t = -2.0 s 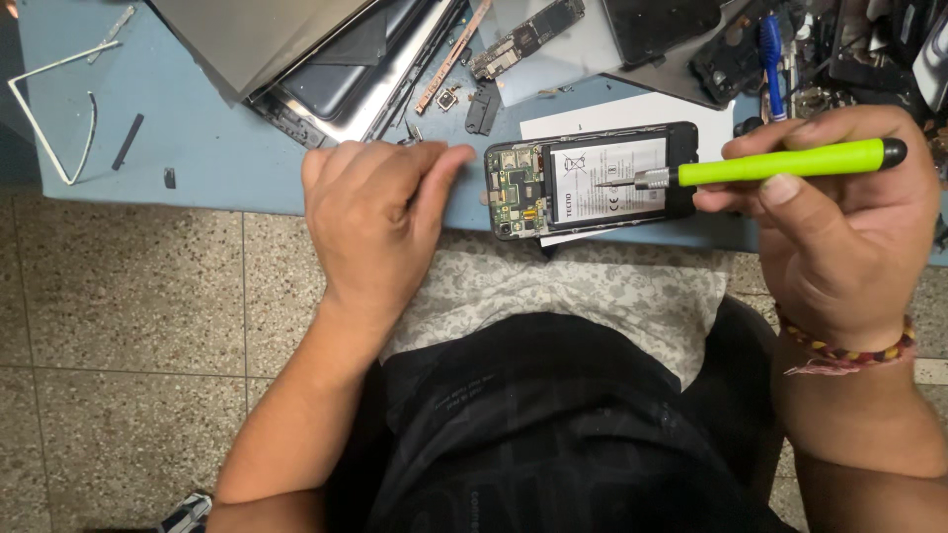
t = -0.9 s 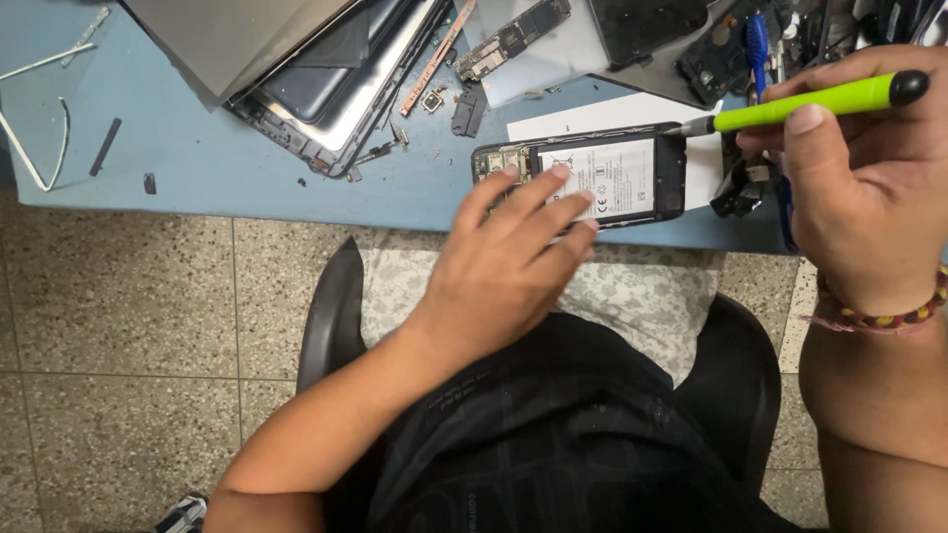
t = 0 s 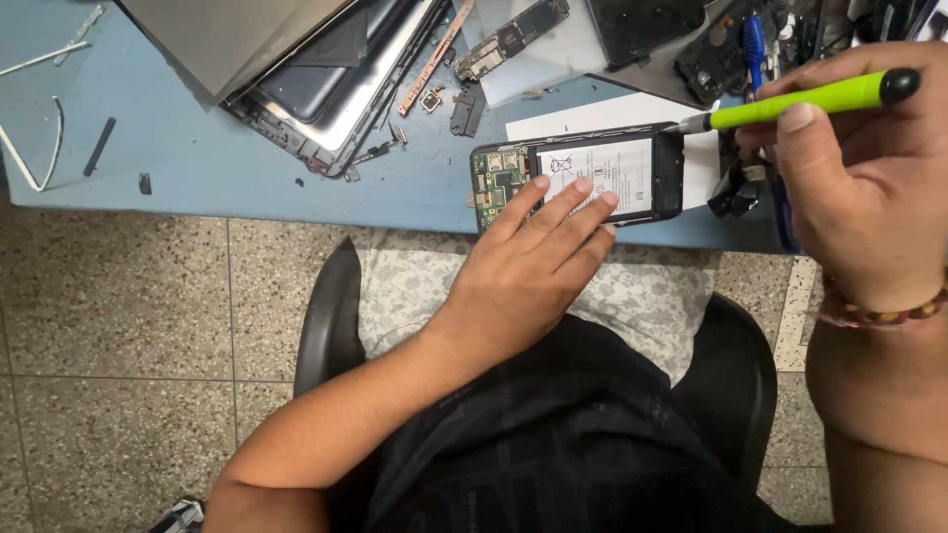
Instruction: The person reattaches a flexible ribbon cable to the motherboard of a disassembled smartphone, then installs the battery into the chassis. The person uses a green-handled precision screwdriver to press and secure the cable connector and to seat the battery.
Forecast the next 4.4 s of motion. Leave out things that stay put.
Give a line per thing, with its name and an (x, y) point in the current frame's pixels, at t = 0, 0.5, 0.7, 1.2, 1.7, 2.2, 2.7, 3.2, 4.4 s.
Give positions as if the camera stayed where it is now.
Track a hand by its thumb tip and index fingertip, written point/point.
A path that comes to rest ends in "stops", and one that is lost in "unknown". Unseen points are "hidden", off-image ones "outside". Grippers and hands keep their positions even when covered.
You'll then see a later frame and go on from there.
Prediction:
green-handled precision screwdriver: (792, 105) (780, 102) (764, 105) (770, 104) (755, 111) (769, 107) (762, 100) (765, 100) (735, 110)
left hand: (591, 255)/(602, 234) (588, 255)/(603, 233) (588, 252)/(602, 233) (582, 257)/(601, 233) (580, 258)/(600, 234) (580, 257)/(599, 232) (584, 258)/(600, 233) (582, 257)/(602, 232) (581, 181)/(570, 146)
right hand: (797, 114)/(822, 89) (766, 101)/(775, 88) (748, 131)/(746, 103) (740, 140)/(741, 98) (740, 136)/(736, 105) (736, 142)/(743, 74) (737, 141)/(738, 77) (744, 128)/(745, 75) (731, 143)/(729, 107)

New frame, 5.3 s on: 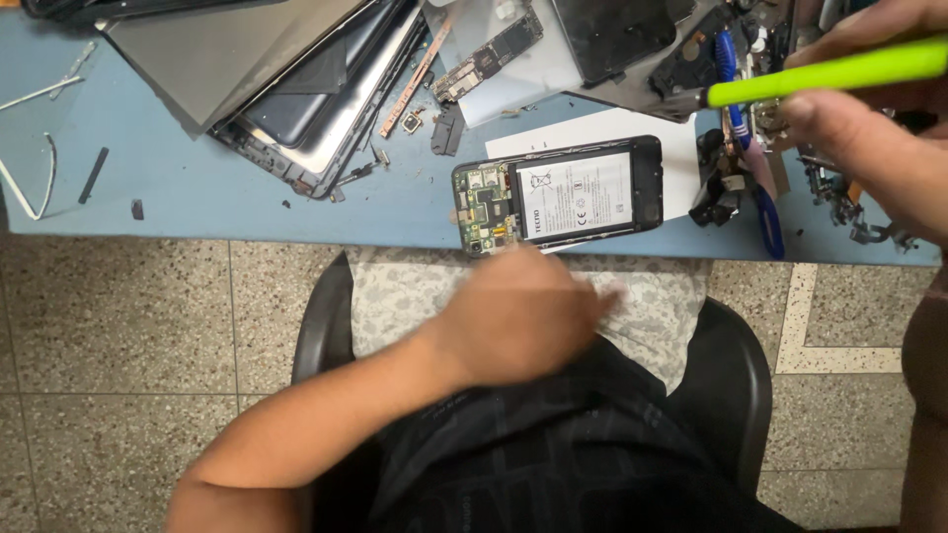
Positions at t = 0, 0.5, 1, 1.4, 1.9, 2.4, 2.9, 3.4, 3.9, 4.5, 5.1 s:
green-handled precision screwdriver: (815, 77) (792, 120) (787, 118) (744, 133) (766, 121) (762, 120) (748, 126) (759, 124) (755, 147) (759, 148) (761, 159)
left hand: (598, 294)/(579, 299) (496, 191)/(491, 184) (497, 200)/(489, 190) (506, 208)/(496, 195) (575, 324)/(567, 301) (616, 286)/(624, 264) (606, 268)/(621, 230) (605, 267)/(622, 231) (600, 266)/(622, 229) (597, 265)/(623, 228) (592, 268)/(623, 228)
right hand: (773, 104)/(774, 97) (755, 133)/(802, 82) (752, 128)/(801, 89) (743, 159)/(737, 130) (741, 152)/(741, 93) (729, 162)/(740, 86) (731, 152)/(734, 103) (736, 161)/(745, 111) (737, 172)/(740, 135) (737, 170)/(747, 131) (733, 179)/(745, 154)

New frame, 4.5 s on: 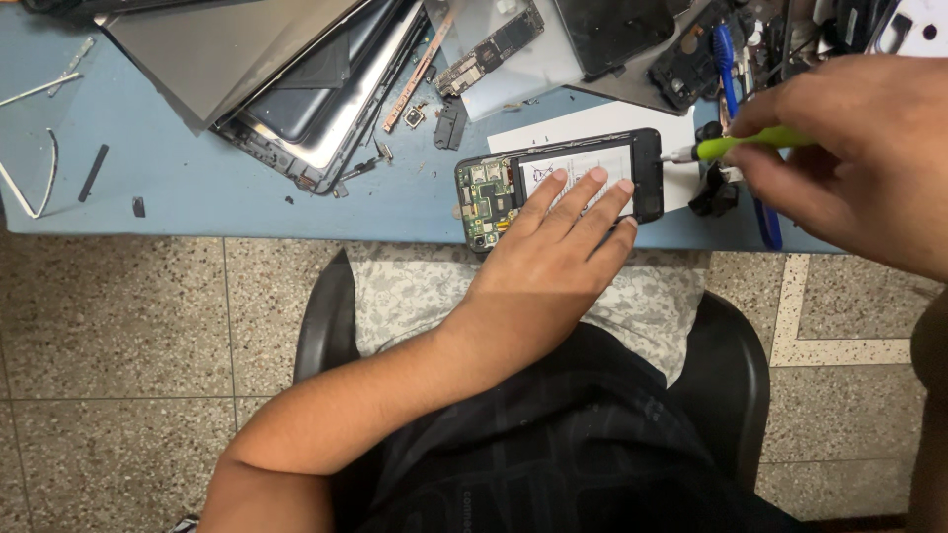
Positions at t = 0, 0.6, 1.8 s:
green-handled precision screwdriver: (755, 141) (758, 152) (726, 152)
right hand: (734, 163)/(743, 124) (730, 172)/(741, 147) (728, 168)/(758, 141)

